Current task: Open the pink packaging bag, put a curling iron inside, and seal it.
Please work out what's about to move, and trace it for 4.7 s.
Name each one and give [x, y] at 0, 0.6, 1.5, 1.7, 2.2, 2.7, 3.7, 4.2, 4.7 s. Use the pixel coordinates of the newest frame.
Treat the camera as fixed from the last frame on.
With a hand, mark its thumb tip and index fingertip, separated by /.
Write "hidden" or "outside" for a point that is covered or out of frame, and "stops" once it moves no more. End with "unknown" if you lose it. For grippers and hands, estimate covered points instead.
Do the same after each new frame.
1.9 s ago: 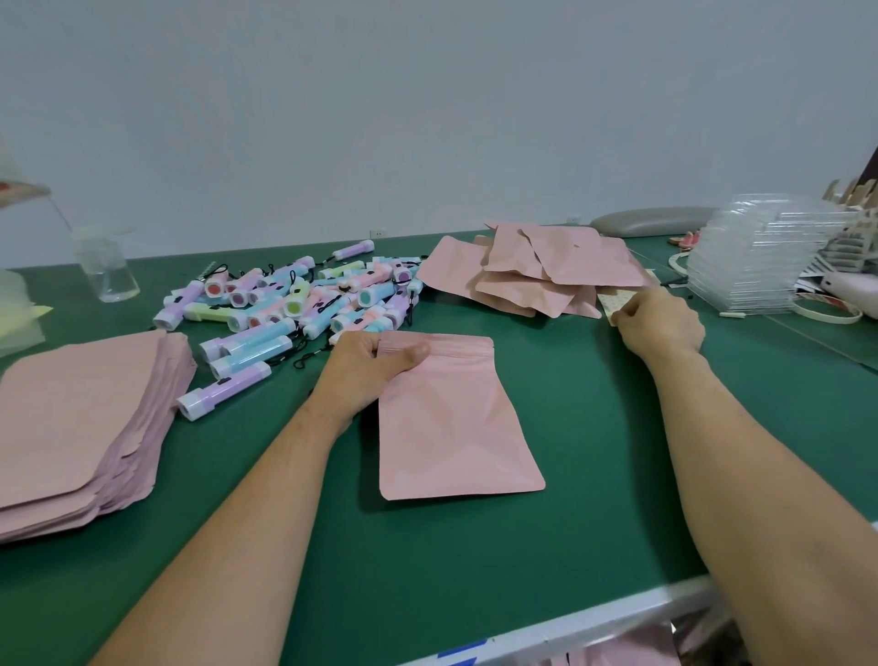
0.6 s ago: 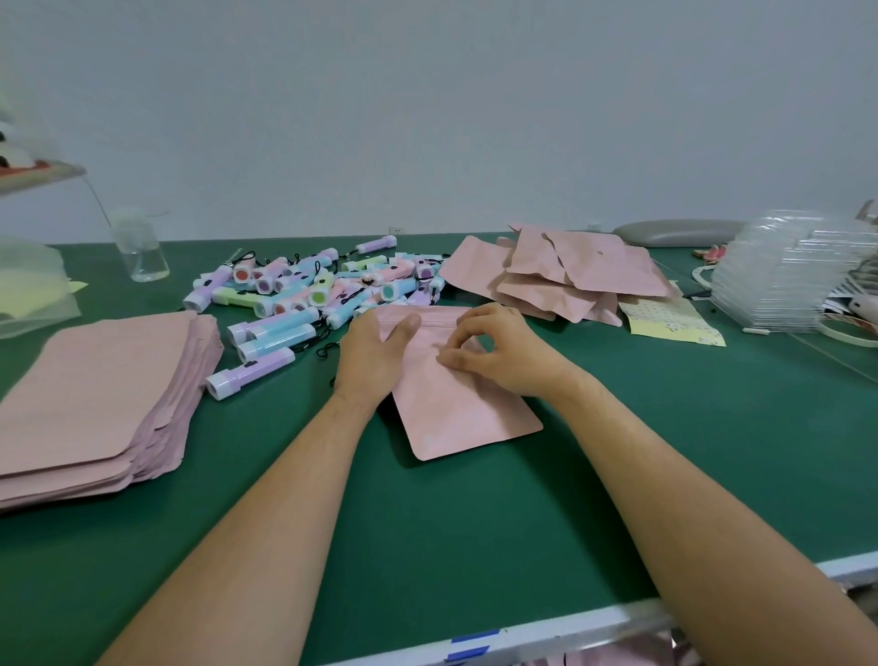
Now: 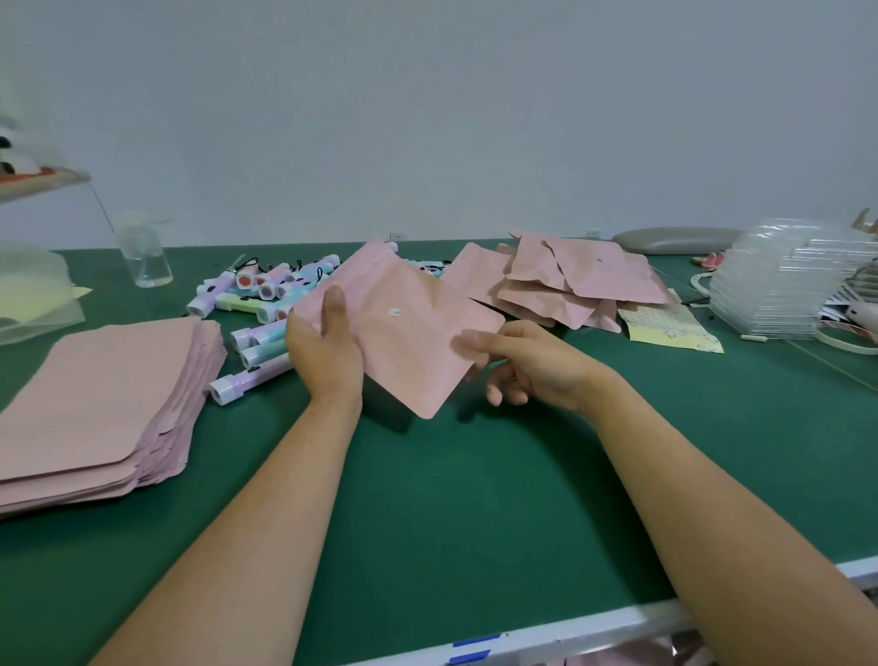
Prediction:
pink packaging bag: [402, 327] [420, 283] [569, 250] [564, 262] stops
pink packaging bag: [96, 394] [96, 394] [96, 394] [96, 394] [96, 394] [92, 393] [389, 317] [423, 410] [457, 316]
small round white sticker: [395, 312] [417, 273] [542, 257] [567, 254] stops
left hand: [333, 289]/[337, 298] [426, 310]/[411, 294] [425, 313]/[423, 302] [425, 321]/[424, 307] [250, 345]/[204, 304] [247, 372]/[201, 327] [317, 303]/[320, 294] [424, 330]/[433, 326] [402, 291]/[393, 284]
right hand: [462, 337]/[468, 367] [441, 331]/[436, 328] [527, 299]/[536, 300] [492, 324]/[490, 330] [427, 339]/[418, 343] [425, 346]/[416, 350] [461, 294]/[438, 305] [469, 332]/[471, 351] [506, 265]/[502, 280]

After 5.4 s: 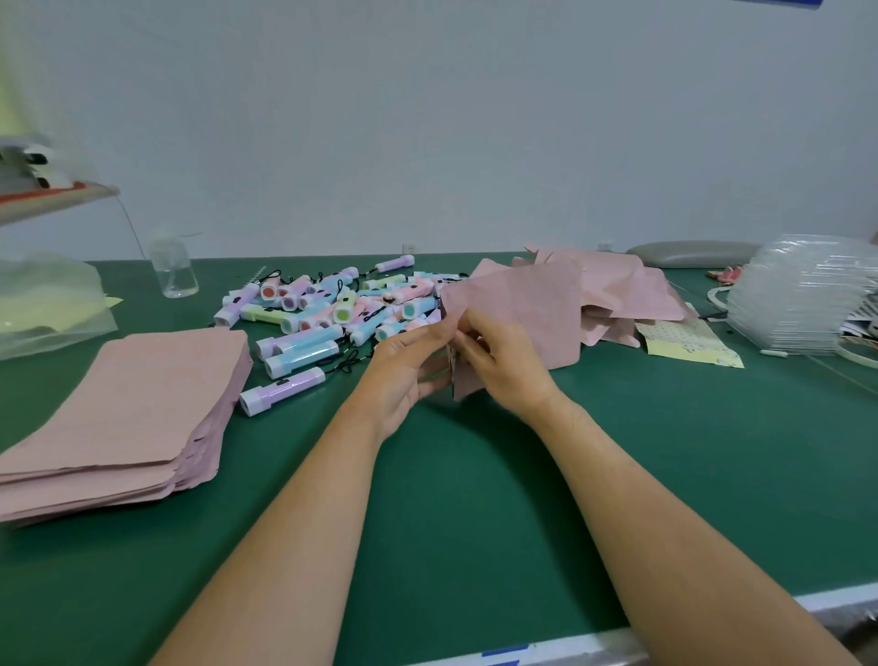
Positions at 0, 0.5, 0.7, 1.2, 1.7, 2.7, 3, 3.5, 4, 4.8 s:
pink packaging bag: [519, 319] [512, 316] [505, 314] [474, 289] [462, 317] [463, 303] [450, 281] [447, 296] [448, 282] [454, 284]
left hand: [455, 322]/[469, 331] [436, 323]/[452, 343] [438, 323]/[452, 340] [432, 312]/[442, 318] [458, 353]/[449, 363] [444, 334]/[425, 290] [390, 342]/[384, 279] [410, 340]/[418, 290] [410, 351]/[423, 348] [411, 350]/[421, 301]
right hand: [454, 334]/[461, 350] [447, 327]/[457, 347] [450, 327]/[463, 354] [447, 321]/[463, 349] [469, 329]/[470, 356] [464, 332]/[476, 364] [479, 339]/[484, 352] [475, 320]/[483, 341] [486, 336]/[494, 351] [478, 311]/[504, 268]

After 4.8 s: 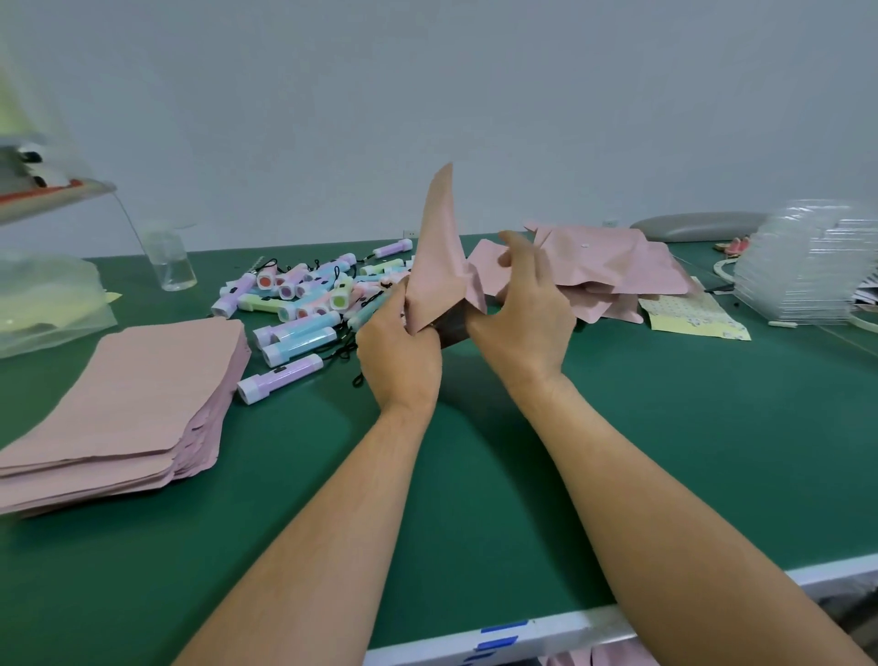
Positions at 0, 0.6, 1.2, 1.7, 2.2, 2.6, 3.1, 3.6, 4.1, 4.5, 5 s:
pink packaging bag: [442, 261] [444, 256] [467, 279] [471, 258] [452, 268] [408, 299] [399, 292] [338, 305] [319, 306] [345, 304] [354, 303]
light blue mini curling iron: hidden hidden hidden hidden hidden hidden hidden [403, 333] [410, 360] [455, 318] [462, 319]
left hand: [406, 334]/[415, 283] [417, 345]/[430, 308] [433, 316]/[425, 268] [428, 321]/[421, 251] [465, 316]/[442, 293] [412, 279]/[436, 295] [445, 294]/[456, 292] [329, 271]/[359, 275] [295, 274]/[322, 274] [307, 273]/[355, 274] [312, 273]/[372, 272]
right hand: [473, 291]/[498, 246] [482, 288]/[471, 268] [461, 315]/[481, 333] [486, 317]/[493, 327] [482, 320]/[468, 312] [440, 329]/[438, 326] [441, 324]/[448, 327] [425, 351]/[407, 299] [406, 361]/[416, 344] [431, 317]/[472, 343] [449, 335]/[443, 311]

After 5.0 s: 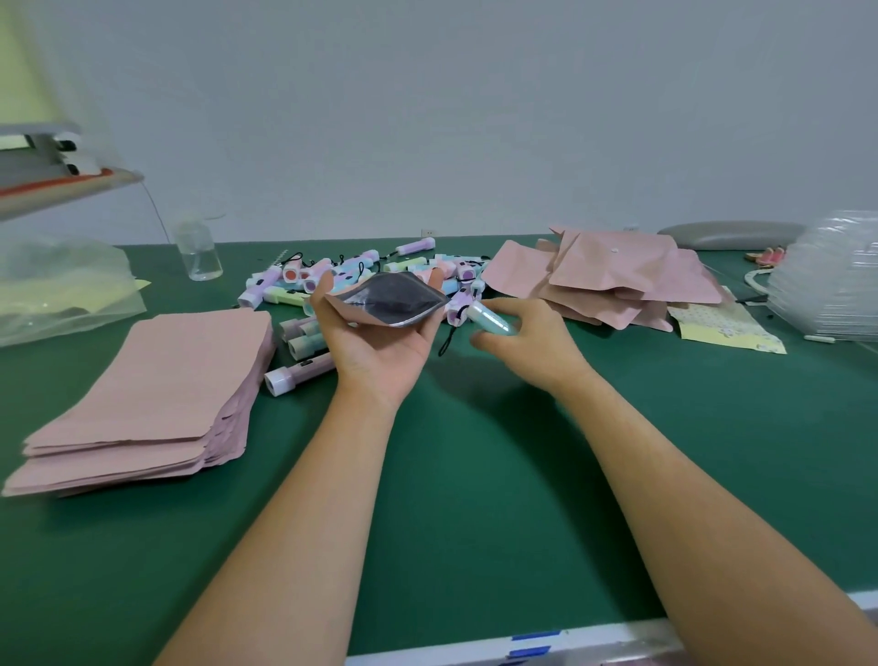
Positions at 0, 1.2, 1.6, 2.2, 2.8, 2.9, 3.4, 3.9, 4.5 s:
pink packaging bag: [384, 299] [375, 300] [377, 299] [379, 300] [383, 299] [384, 300] [391, 301] [389, 307] [419, 297]
light blue mini curling iron: [491, 320] [515, 279] [500, 271] [492, 315] [494, 266] [476, 268] [421, 326] [406, 314] hidden
left hand: [346, 268]/[402, 268] [341, 267]/[392, 266] [340, 266]/[390, 271] [343, 266]/[394, 267] [343, 267]/[393, 273] [345, 269]/[393, 274] [364, 269]/[426, 280] [356, 271]/[417, 301] [415, 269]/[449, 299]
right hand: [477, 335]/[471, 311] [495, 293]/[508, 308] [495, 273]/[499, 244] [474, 294]/[495, 286] [487, 263]/[514, 263] [473, 266]/[499, 260] [415, 344]/[431, 321] [426, 331]/[430, 345] [473, 364]/[458, 349]

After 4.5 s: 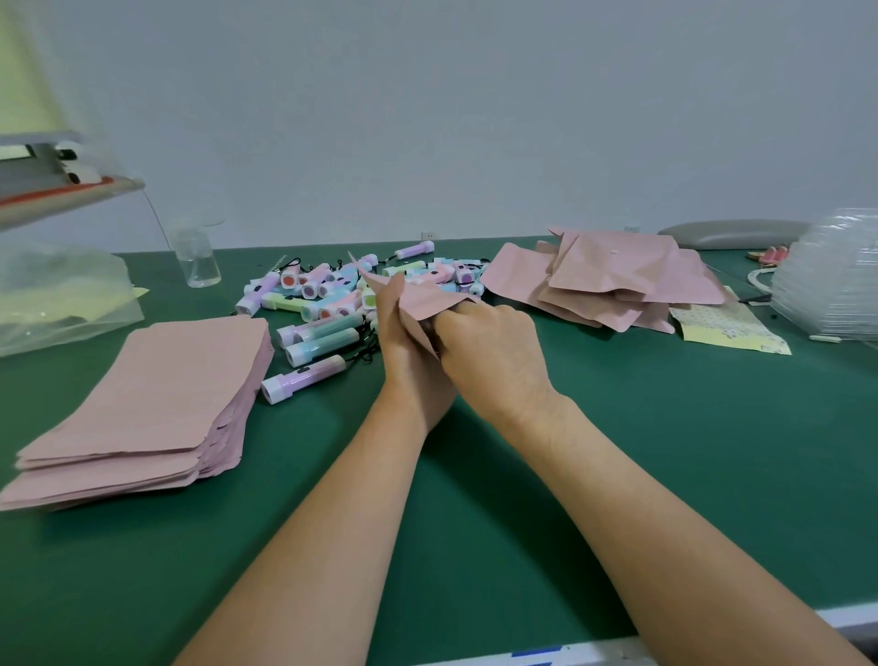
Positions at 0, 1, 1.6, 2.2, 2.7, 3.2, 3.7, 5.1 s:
pink packaging bag: [416, 302] [434, 305] [422, 312] [514, 291] [478, 387] [471, 406] [491, 410] [523, 403]
left hand: [411, 274]/[446, 304] [419, 279]/[465, 286] [362, 285]/[460, 289] [478, 322]/[471, 327] [459, 306]/[459, 319] [472, 322]/[470, 326] [500, 327]/[468, 299] [480, 330]/[463, 357]
right hand: [472, 370]/[456, 355] [466, 339]/[443, 329] [479, 316]/[478, 296] [591, 231]/[612, 281] [518, 301]/[526, 334] [489, 325]/[491, 334] [508, 337]/[508, 341] [746, 344]/[764, 335]

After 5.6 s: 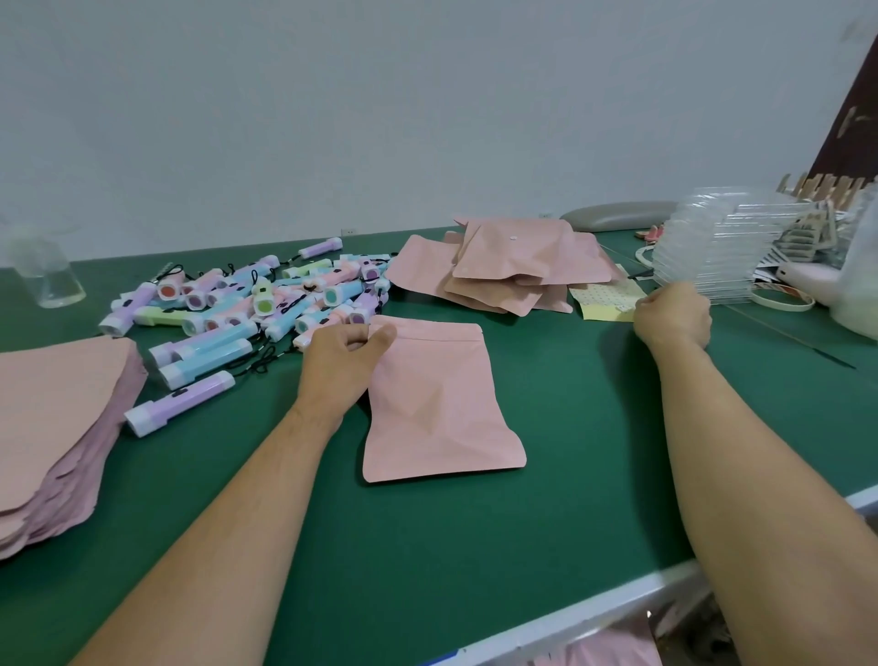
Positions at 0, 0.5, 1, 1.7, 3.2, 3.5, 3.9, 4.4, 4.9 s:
left hand: [389, 328]/[386, 353] [389, 325]/[382, 351] [381, 320]/[374, 356] [363, 316]/[340, 293] [397, 332]/[400, 333] [395, 333]/[402, 333] [394, 331]/[401, 331] [388, 331]/[408, 328] [403, 336]/[402, 328]
right hand: [651, 310]/[654, 311] [627, 319]/[650, 308] [609, 273]/[606, 289] [406, 330]/[409, 351] [617, 317]/[641, 300] [626, 318]/[638, 307] [560, 270]/[546, 268] [399, 326]/[398, 331] [420, 321]/[416, 333]

